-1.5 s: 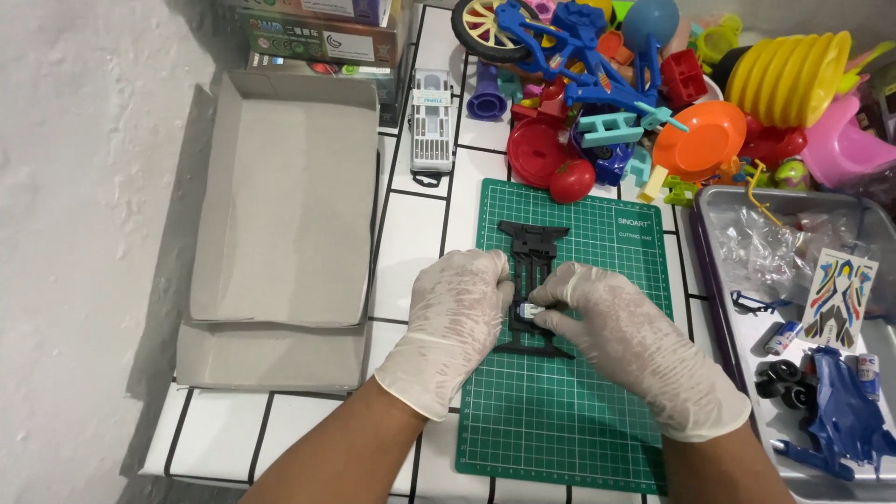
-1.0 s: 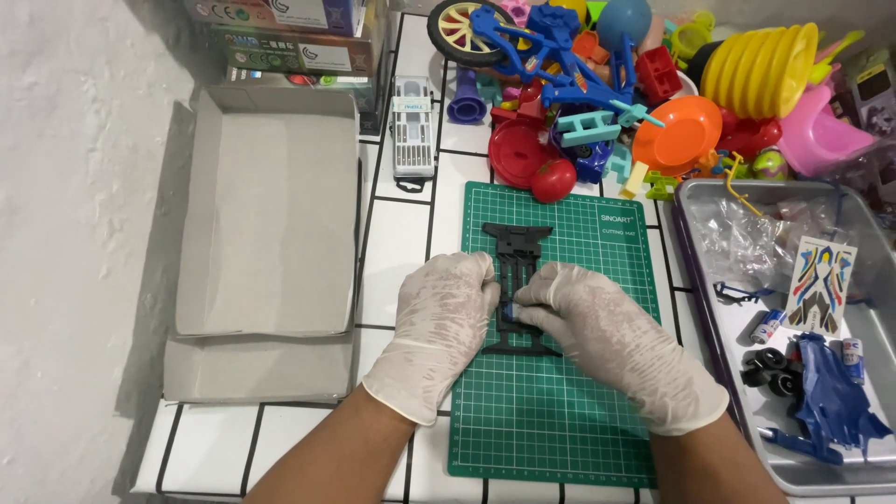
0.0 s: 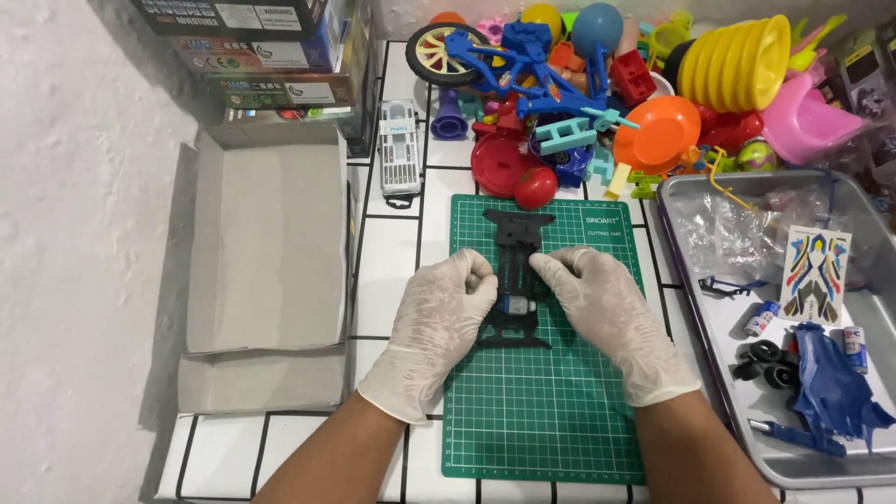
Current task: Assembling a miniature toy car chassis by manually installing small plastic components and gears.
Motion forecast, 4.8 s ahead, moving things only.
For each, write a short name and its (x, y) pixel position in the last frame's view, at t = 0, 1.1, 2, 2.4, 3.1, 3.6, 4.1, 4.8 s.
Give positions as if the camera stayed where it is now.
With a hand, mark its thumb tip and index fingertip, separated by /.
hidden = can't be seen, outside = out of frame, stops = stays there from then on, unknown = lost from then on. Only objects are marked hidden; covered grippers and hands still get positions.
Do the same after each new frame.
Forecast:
black toy car chassis: (515, 277) (501, 242) (527, 268) (539, 274) (515, 257) (512, 254) (514, 255) (522, 265)
small silver and blue motor: (515, 304) (499, 273) (525, 302) (531, 312) (514, 289) (515, 284) (515, 288) hidden
blue and white AA battery: (760, 319) (760, 319) (760, 319) (773, 298) (581, 220) (539, 240) (530, 251) (524, 246)
left hand: (493, 277)/(492, 287) (509, 233)/(525, 226) (505, 253)/(549, 247) (514, 261)/(561, 255) (487, 241)/(528, 237) (495, 246)/(514, 219) (499, 247)/(514, 218) (502, 259)/(510, 230)
right hand: (538, 255)/(539, 265) (490, 274)/(494, 244) (771, 314)/(798, 296) (744, 310)/(769, 298) (587, 234)/(577, 190) (536, 268)/(550, 217) (524, 275)/(535, 229) (514, 268)/(527, 236)

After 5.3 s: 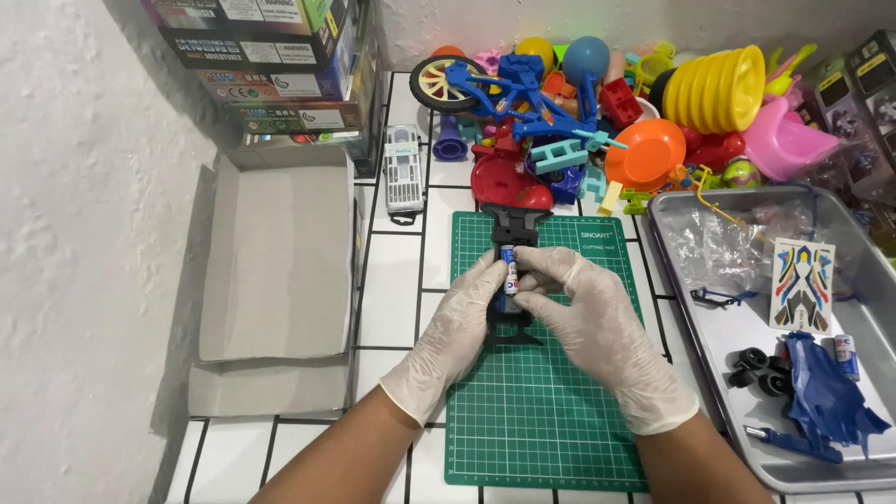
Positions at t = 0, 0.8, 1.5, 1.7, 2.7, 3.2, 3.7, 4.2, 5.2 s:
black toy car chassis: (512, 274) (509, 266) (509, 263) (511, 263) (520, 269) (532, 274) (533, 278) (525, 273) (533, 284)
small silver and blue motor: hidden (506, 294) hidden hidden (517, 302) (528, 311) (527, 313) (522, 304) (529, 314)
blue and white AA battery: (510, 270) (503, 254) (505, 252) (504, 251) (512, 256) (524, 263) (525, 264) (517, 260) (525, 270)
left hand: (493, 269)/(503, 249) (516, 249)/(513, 241) (522, 255)/(521, 251) (522, 254)/(522, 250) (531, 263)/(544, 254) (553, 285)/(560, 263) (548, 288)/(556, 264) (558, 283)/(561, 254) (533, 277)/(553, 259)
right hand: (516, 299)/(512, 253) (515, 273)/(519, 259) (509, 274)/(518, 270) (511, 273)/(522, 270) (517, 266)/(515, 242) (509, 269)/(514, 254) (507, 269)/(511, 257) (606, 232)/(581, 246) (815, 340)/(843, 335)

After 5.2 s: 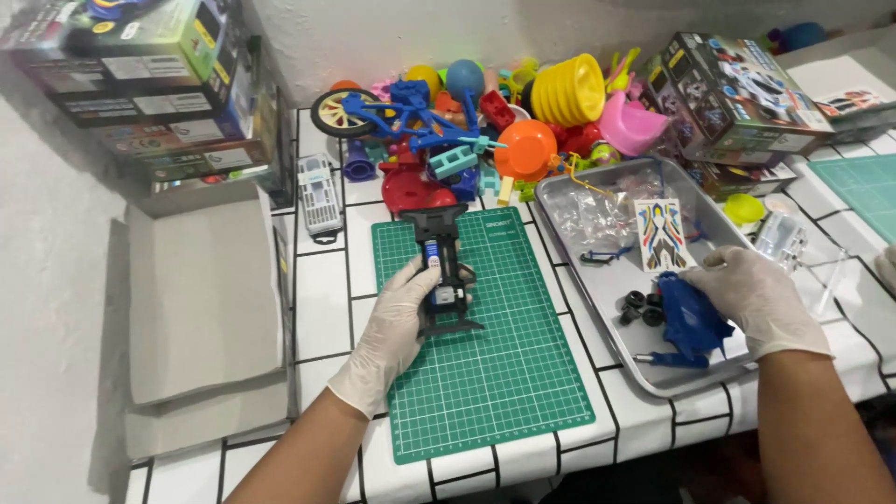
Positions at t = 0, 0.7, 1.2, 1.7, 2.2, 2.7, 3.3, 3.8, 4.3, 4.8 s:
black toy car chassis: (442, 269) (434, 261) (429, 256) (427, 257) (426, 260) (418, 257) (417, 257) (420, 257) (427, 260) (437, 267)
small silver and blue motor: (444, 295) (437, 285) (434, 281) (430, 282) (431, 285) (425, 282) (424, 280) (427, 280) (431, 285) (439, 294)
blue and white AA battery: (433, 258) (422, 250) (418, 246) (415, 247) (418, 249) (410, 247) (408, 245) (411, 245) (417, 248) (428, 256)
blue and white AA battery: hidden (476, 214) (464, 231) (456, 235) (435, 247) (423, 250) (420, 242) (424, 244) (427, 248) (439, 252)
left hand: (439, 262)/(457, 245) (428, 254)/(443, 238) (431, 252)/(438, 231) (428, 252)/(435, 231) (433, 258)/(436, 233) (425, 254)/(430, 230) (427, 249)/(428, 231) (428, 250)/(433, 232) (445, 256)/(446, 239) (457, 263)/(455, 251)
right hand: (680, 275)/(702, 268) (487, 206)/(479, 182) (466, 227)/(470, 204) (455, 240)/(470, 200) (438, 266)/(444, 248) (437, 277)/(427, 239) (435, 264)/(438, 238) (436, 268)/(441, 245) (490, 209)/(472, 218) (433, 257)/(440, 252)

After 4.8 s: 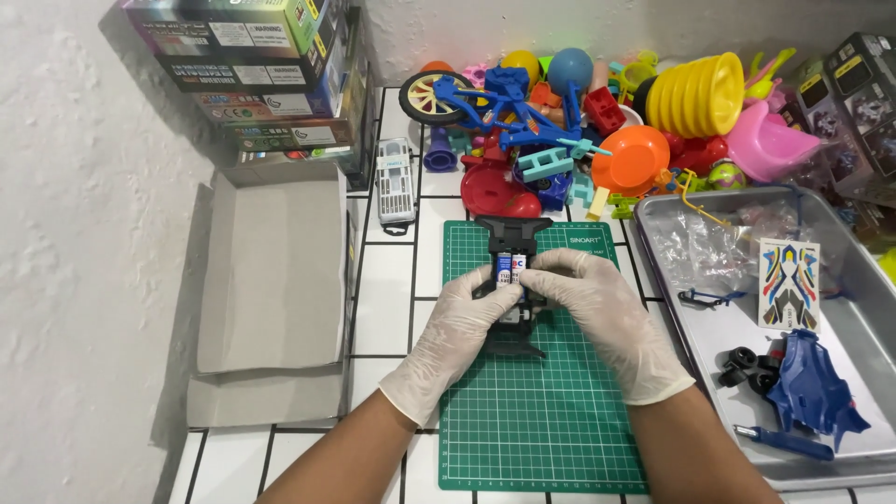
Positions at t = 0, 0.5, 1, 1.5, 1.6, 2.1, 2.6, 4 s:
blue and white AA battery: (518, 270) (521, 275) (523, 280) (522, 286) (521, 286) (526, 286) (528, 285) (515, 282)
left hand: (537, 286)/(535, 270) (542, 295)/(538, 279) (544, 297)/(540, 285) (545, 304)/(542, 296) (546, 306)/(542, 298) (549, 304)/(547, 294) (553, 301)/(548, 286) (513, 275)/(523, 263)

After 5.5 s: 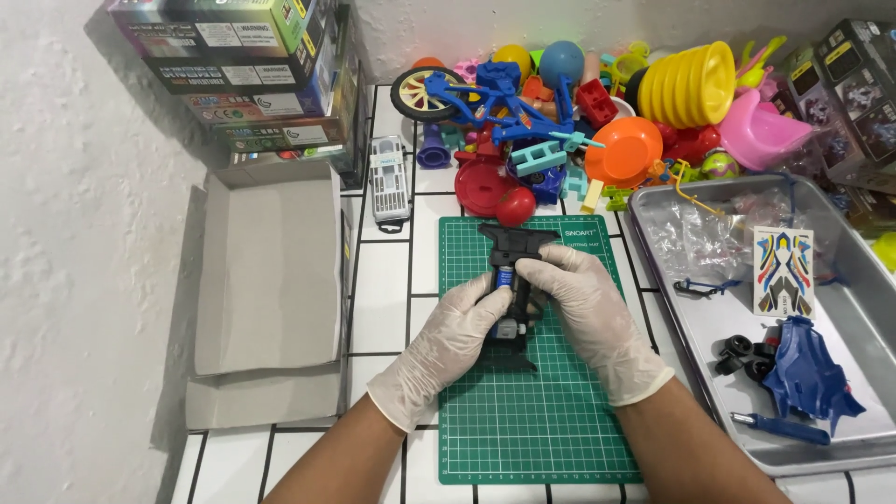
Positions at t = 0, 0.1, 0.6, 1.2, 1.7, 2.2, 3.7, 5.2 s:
black toy car chassis: (512, 295) (512, 297) (512, 293) (511, 293) (506, 294) (505, 293) (492, 284) (490, 276)
small silver and blue motor: (505, 329) (505, 329) (506, 325) (504, 324) (501, 322) (500, 323) (492, 312) (491, 305)
blue and white AA battery: (504, 280) (504, 282) (504, 276) (504, 275) (500, 272) (498, 273) (484, 266) (480, 259)
blue and white AA battery: hidden hidden (546, 267) (548, 271) hidden hidden (553, 286) (527, 261)
left hand: (527, 295)/(541, 280) (521, 296)/(533, 283) (521, 287)/(538, 265) (517, 286)/(531, 262) (515, 285)/(526, 268) (514, 281)/(528, 262) (500, 269)/(517, 255) (493, 266)/(507, 247)
right hand: (505, 268)/(507, 268) (506, 267)/(510, 270) (503, 280)/(505, 259) (517, 275)/(522, 255) (517, 266)/(530, 259) (508, 270)/(515, 268) (531, 250)/(518, 246) (523, 259)/(531, 230)

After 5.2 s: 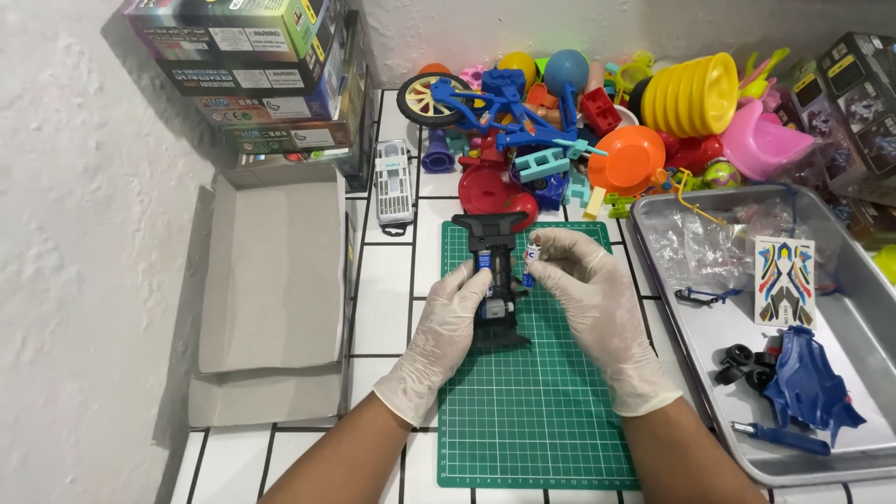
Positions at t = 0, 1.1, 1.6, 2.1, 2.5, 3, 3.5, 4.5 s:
black toy car chassis: (494, 280) (501, 282) (496, 281) (504, 287) (507, 287) (504, 286) (505, 287) (504, 256)
blue and white AA battery: (531, 266) (510, 272) (503, 268) (512, 282) (514, 283) (511, 280) (512, 281) hidden
left hand: (497, 269)/(511, 251) (509, 277)/(518, 262) (504, 271)/(512, 259) (521, 282)/(525, 277) (524, 282)/(527, 269) (521, 280)/(525, 261) (521, 282)/(524, 264) (503, 280)/(496, 223)
right hand: (527, 263)/(535, 235) (511, 269)/(514, 250) (502, 288)/(505, 247) (511, 275)/(519, 261) (507, 273)/(520, 253) (507, 267)/(511, 253) (504, 272)/(513, 258) (501, 273)/(506, 252)

